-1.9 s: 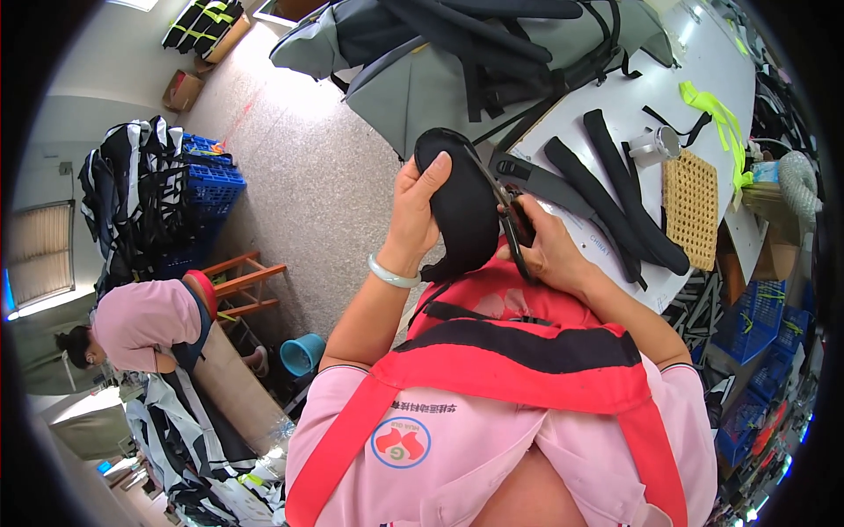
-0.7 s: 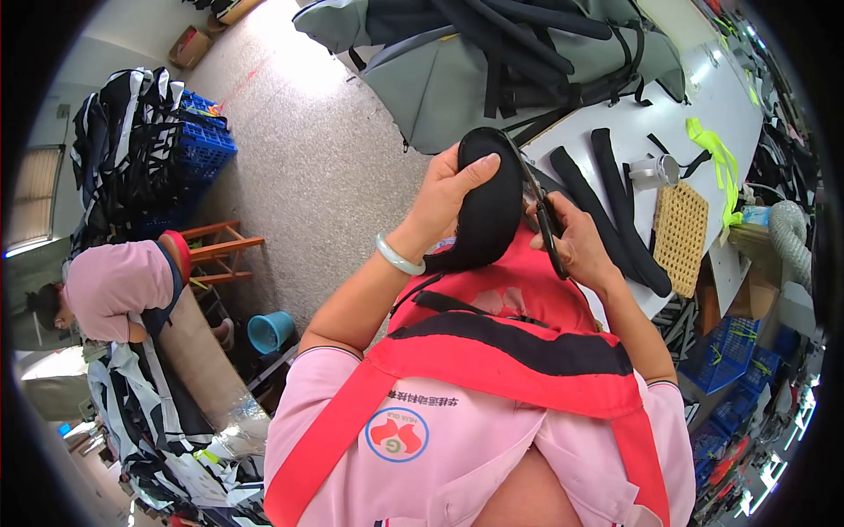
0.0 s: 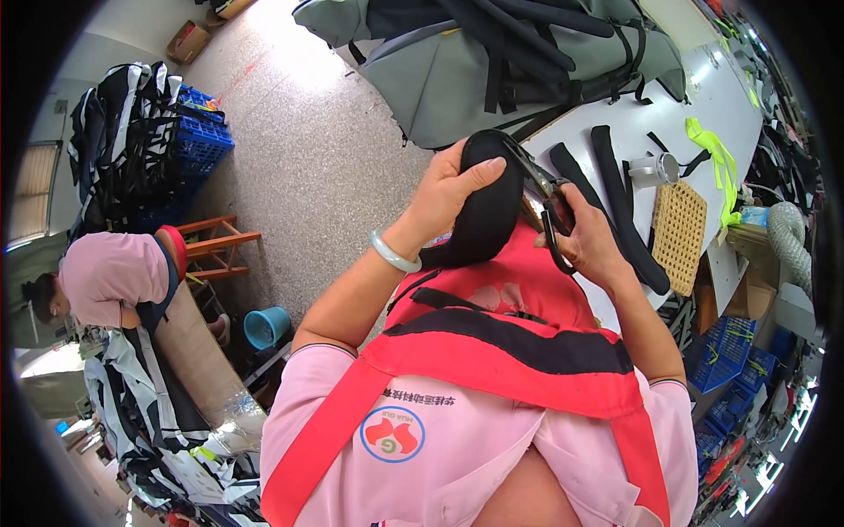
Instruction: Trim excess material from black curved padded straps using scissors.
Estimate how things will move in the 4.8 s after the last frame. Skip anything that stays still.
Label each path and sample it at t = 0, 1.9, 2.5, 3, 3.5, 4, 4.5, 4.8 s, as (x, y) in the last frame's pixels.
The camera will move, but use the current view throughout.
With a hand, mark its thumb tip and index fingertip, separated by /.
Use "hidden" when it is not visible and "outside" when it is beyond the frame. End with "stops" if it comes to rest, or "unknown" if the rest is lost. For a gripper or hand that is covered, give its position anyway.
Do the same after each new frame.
black curved padded strap: (475, 240) (435, 252) (434, 256) (437, 255) (444, 256) (445, 262) (445, 261) (436, 190)
black-handled scissors: (545, 202) (580, 232) (580, 239) (588, 233) (595, 228) (596, 231) (535, 206) (569, 176)
left hand: (496, 162)/(504, 154) (515, 215)/(524, 205) (524, 230)/(527, 223) (531, 241)/(534, 233) (536, 252)/(535, 246) (538, 258)/(531, 253) (530, 245)/(536, 214) (488, 240)/(486, 222)
right hand: (529, 244)/(557, 203) (569, 269)/(582, 240) (575, 278)/(588, 252) (588, 277)/(601, 237) (606, 266)/(626, 230) (602, 271)/(623, 234) (538, 242)/(543, 225) (537, 209)/(540, 193)

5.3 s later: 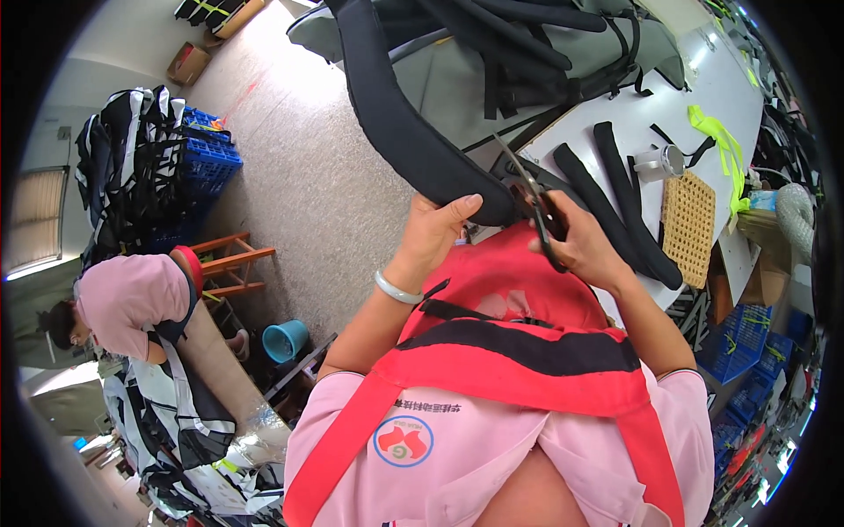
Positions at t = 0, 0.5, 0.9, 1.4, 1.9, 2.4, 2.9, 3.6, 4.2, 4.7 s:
black curved padded strap: (393, 125) (407, 117) (407, 120) (419, 126) (416, 123) (408, 118) (414, 119) (412, 116) (423, 121) (426, 99)
black-handled scissors: (534, 200) (539, 226) (533, 227) (529, 224) (525, 226) (514, 212) (515, 211) (515, 213) (517, 209) (522, 206)
left hand: (473, 199)/(473, 175) (474, 200)/(475, 175) (469, 199)/(470, 176) (472, 196)/(471, 175) (469, 196)/(470, 173) (460, 185)/(463, 166) (465, 191)/(465, 169) (474, 192)/(473, 172) (479, 198)/(482, 180) (478, 177)/(481, 161)
right hand: (528, 246)/(538, 213) (535, 285)/(548, 232) (529, 275)/(544, 251) (521, 275)/(542, 235) (518, 263)/(536, 244) (519, 254)/(533, 219) (525, 260)/(535, 221) (523, 252)/(534, 220) (517, 232)/(531, 217) (512, 231)/(525, 220)

